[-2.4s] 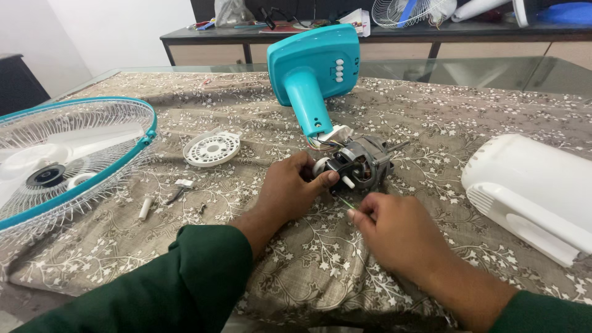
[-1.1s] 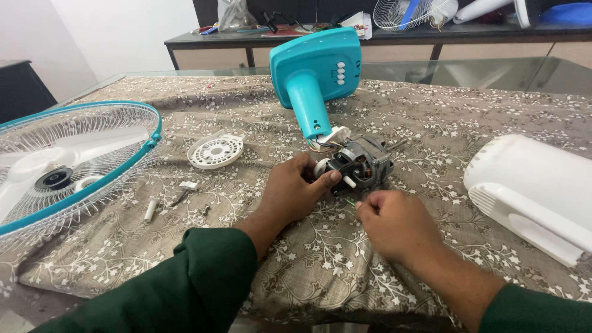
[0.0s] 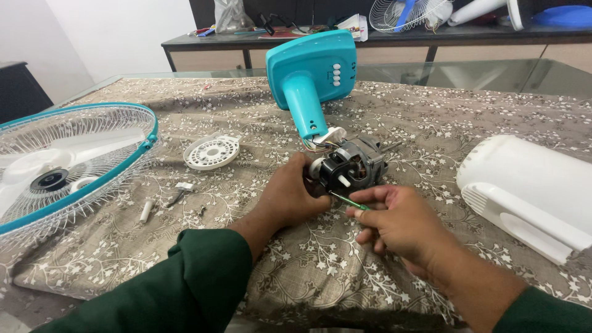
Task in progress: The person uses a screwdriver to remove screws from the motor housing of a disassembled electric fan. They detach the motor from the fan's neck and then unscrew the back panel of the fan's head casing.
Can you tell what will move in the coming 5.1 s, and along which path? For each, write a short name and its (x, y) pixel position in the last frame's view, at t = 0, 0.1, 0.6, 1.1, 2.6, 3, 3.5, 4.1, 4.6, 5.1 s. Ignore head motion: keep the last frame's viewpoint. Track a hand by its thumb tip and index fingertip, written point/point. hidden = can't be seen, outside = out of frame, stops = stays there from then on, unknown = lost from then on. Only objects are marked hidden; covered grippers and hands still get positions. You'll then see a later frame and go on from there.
green-handled screwdriver: (361, 206) (349, 202) (363, 206) (368, 218) (354, 211) (353, 216) (330, 228) (324, 225) (320, 216) (324, 217)
left hand: (327, 201)/(311, 171) (330, 201)/(311, 172) (330, 203)/(309, 175) (330, 199)/(312, 171) (314, 197)/(301, 166) (332, 195)/(319, 187) (317, 197)/(310, 184) (323, 193)/(316, 183) (314, 189)/(310, 180) (324, 190)/(316, 181)
right hand: (355, 208)/(355, 201) (355, 197)/(357, 207) (350, 210)/(362, 214) (369, 208)/(355, 208) (359, 216)/(350, 205) (343, 216)/(346, 204) (336, 218)/(329, 225) (321, 223)/(326, 220) (324, 225)/(322, 230) (325, 224)/(327, 231)

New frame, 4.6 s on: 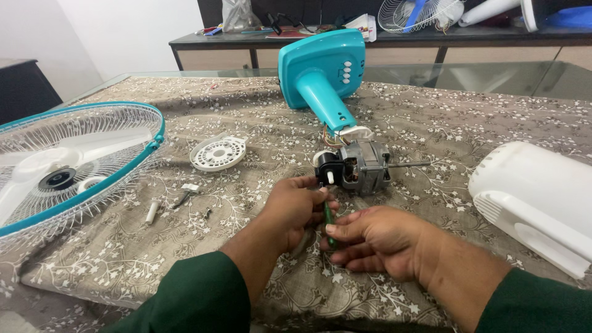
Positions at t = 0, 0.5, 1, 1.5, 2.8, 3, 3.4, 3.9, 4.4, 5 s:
green-handled screwdriver: (328, 218) (332, 220) (337, 223) (337, 222) (329, 220) (331, 219) (332, 219) (334, 220) (339, 223) (343, 225)
left hand: (322, 190)/(318, 181) (332, 192)/(324, 182) (333, 194)/(323, 183) (331, 195)/(324, 182) (328, 192)/(322, 179) (325, 195)/(318, 181) (326, 192)/(321, 180) (311, 186)/(323, 133) (322, 194)/(327, 151) (324, 198)/(321, 152)
right hand: (332, 227)/(329, 232) (333, 226)/(334, 233) (339, 231)/(342, 239) (339, 229)/(343, 235) (335, 228)/(332, 226) (335, 228)/(338, 230) (338, 226)/(334, 228) (337, 223)/(333, 228) (344, 231)/(344, 232) (337, 240)/(347, 233)

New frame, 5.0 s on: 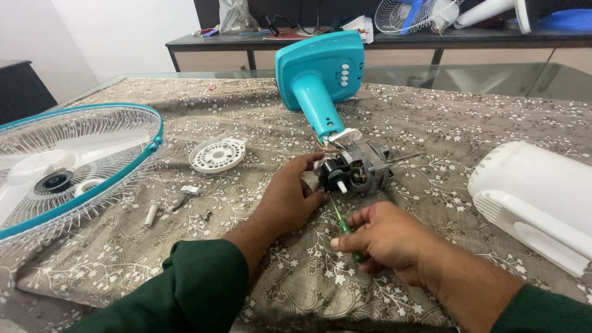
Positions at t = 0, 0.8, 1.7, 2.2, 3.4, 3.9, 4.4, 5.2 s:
green-handled screwdriver: (344, 228) (363, 217) (366, 215) (362, 213) (355, 209) (352, 205) (346, 202) (389, 181)
right hand: (338, 243)/(347, 236) (354, 219)/(368, 221) (356, 218)/(366, 221) (353, 215)/(365, 216) (360, 214)/(349, 210) (359, 204)/(364, 225) (352, 209)/(365, 217) (375, 187)/(367, 180)

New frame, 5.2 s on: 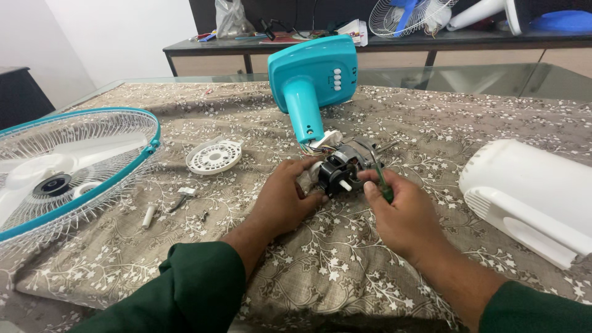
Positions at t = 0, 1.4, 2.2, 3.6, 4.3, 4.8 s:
green-handled screwdriver: (382, 181) (359, 211) stops
right hand: (368, 187)/(360, 180) (366, 216)/(366, 219) (353, 217)/(364, 220) (355, 212)/(363, 224) (353, 211)/(364, 210) (354, 219)/(357, 214)

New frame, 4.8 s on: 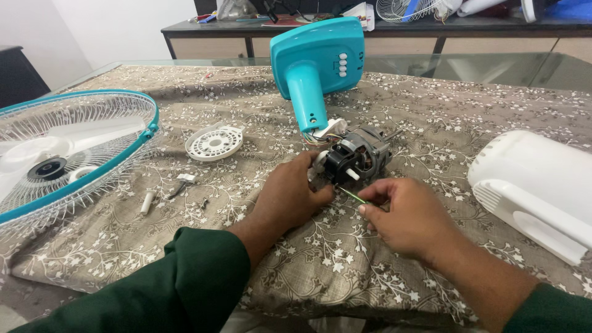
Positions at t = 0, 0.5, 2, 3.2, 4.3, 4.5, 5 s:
green-handled screwdriver: (361, 200) (350, 194) (363, 202) (383, 208) (374, 159) (373, 157) (352, 150)
fan motor assembly: (357, 156) (358, 156) (357, 157) (358, 156) (353, 151) (353, 150) (340, 154)
right hand: (360, 210)/(363, 204) (353, 196)/(366, 205) (356, 204)/(363, 201) (367, 218)/(366, 215) (359, 159)/(377, 162) (355, 159)/(374, 163) (340, 162)/(356, 146)

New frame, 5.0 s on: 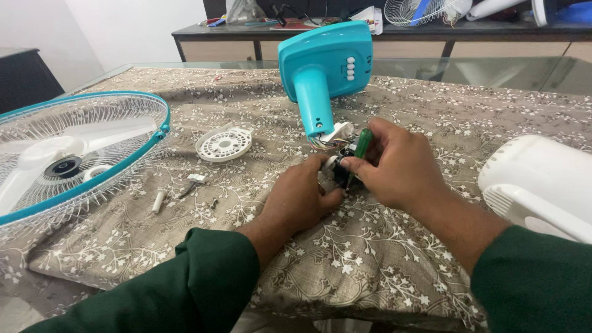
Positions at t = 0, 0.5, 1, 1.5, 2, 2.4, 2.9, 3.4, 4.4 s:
green-handled screwdriver: (359, 153) (361, 152) (380, 203) (379, 205) (380, 204) (370, 196) (367, 196) (370, 198) (379, 201)
fan motor assembly: (346, 157) (343, 162) (364, 159) stops
left hand: (338, 196)/(324, 161) (337, 194)/(323, 162) (334, 196)/(326, 141) (339, 195)/(331, 147) (339, 196)/(325, 147) (339, 193)/(323, 158) stops
right hand: (346, 164)/(363, 149) (343, 164)/(358, 159) (391, 199)/(390, 203) (391, 204)/(390, 209) (388, 211)/(386, 207) (379, 199)/(385, 208) (375, 200)/(382, 204) (378, 198)/(379, 201) (375, 207)/(379, 201)

